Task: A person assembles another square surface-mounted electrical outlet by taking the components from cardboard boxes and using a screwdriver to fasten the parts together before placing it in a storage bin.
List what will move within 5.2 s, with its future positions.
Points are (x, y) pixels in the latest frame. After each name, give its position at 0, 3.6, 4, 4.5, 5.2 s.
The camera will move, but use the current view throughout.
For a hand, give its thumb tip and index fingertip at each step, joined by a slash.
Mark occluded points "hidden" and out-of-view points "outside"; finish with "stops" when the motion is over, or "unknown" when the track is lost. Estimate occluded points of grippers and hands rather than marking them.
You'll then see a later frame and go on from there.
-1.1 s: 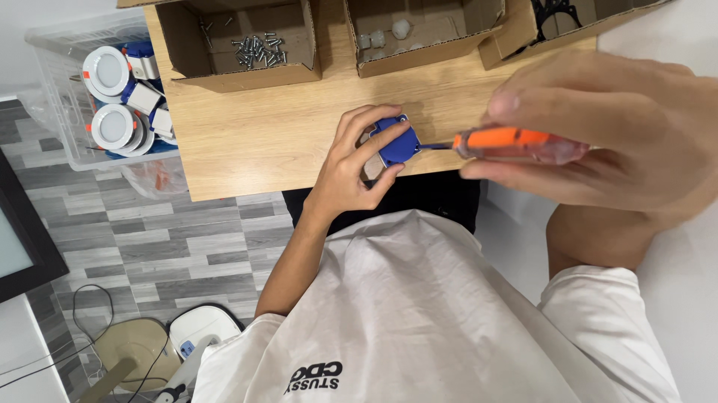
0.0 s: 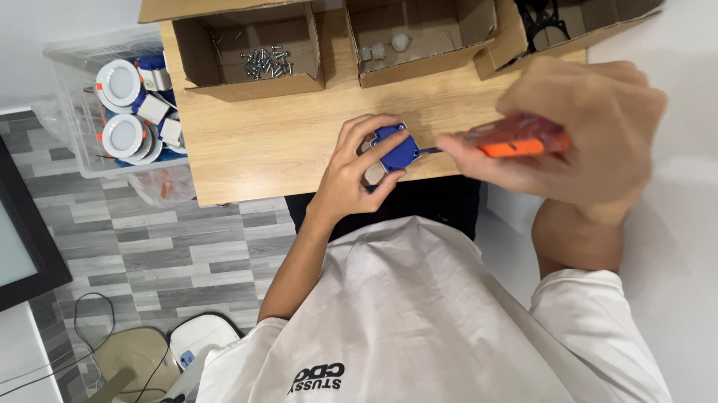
orange-handled screwdriver: (499, 143) hidden hidden hidden (555, 168)

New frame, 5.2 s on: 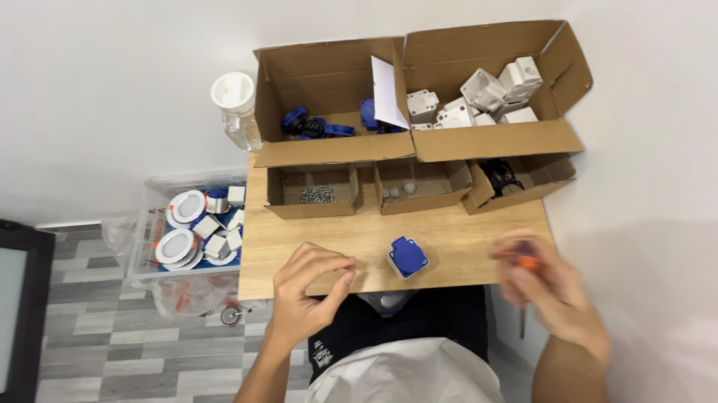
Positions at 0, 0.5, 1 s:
orange-handled screwdriver: (525, 274) (519, 296) (545, 271)
left hand: (353, 278)/(354, 273) (398, 283)/(387, 250) (412, 280)/(411, 240)
right hand: (517, 275)/(500, 261) (534, 259)/(513, 257) (619, 257)/(600, 248)

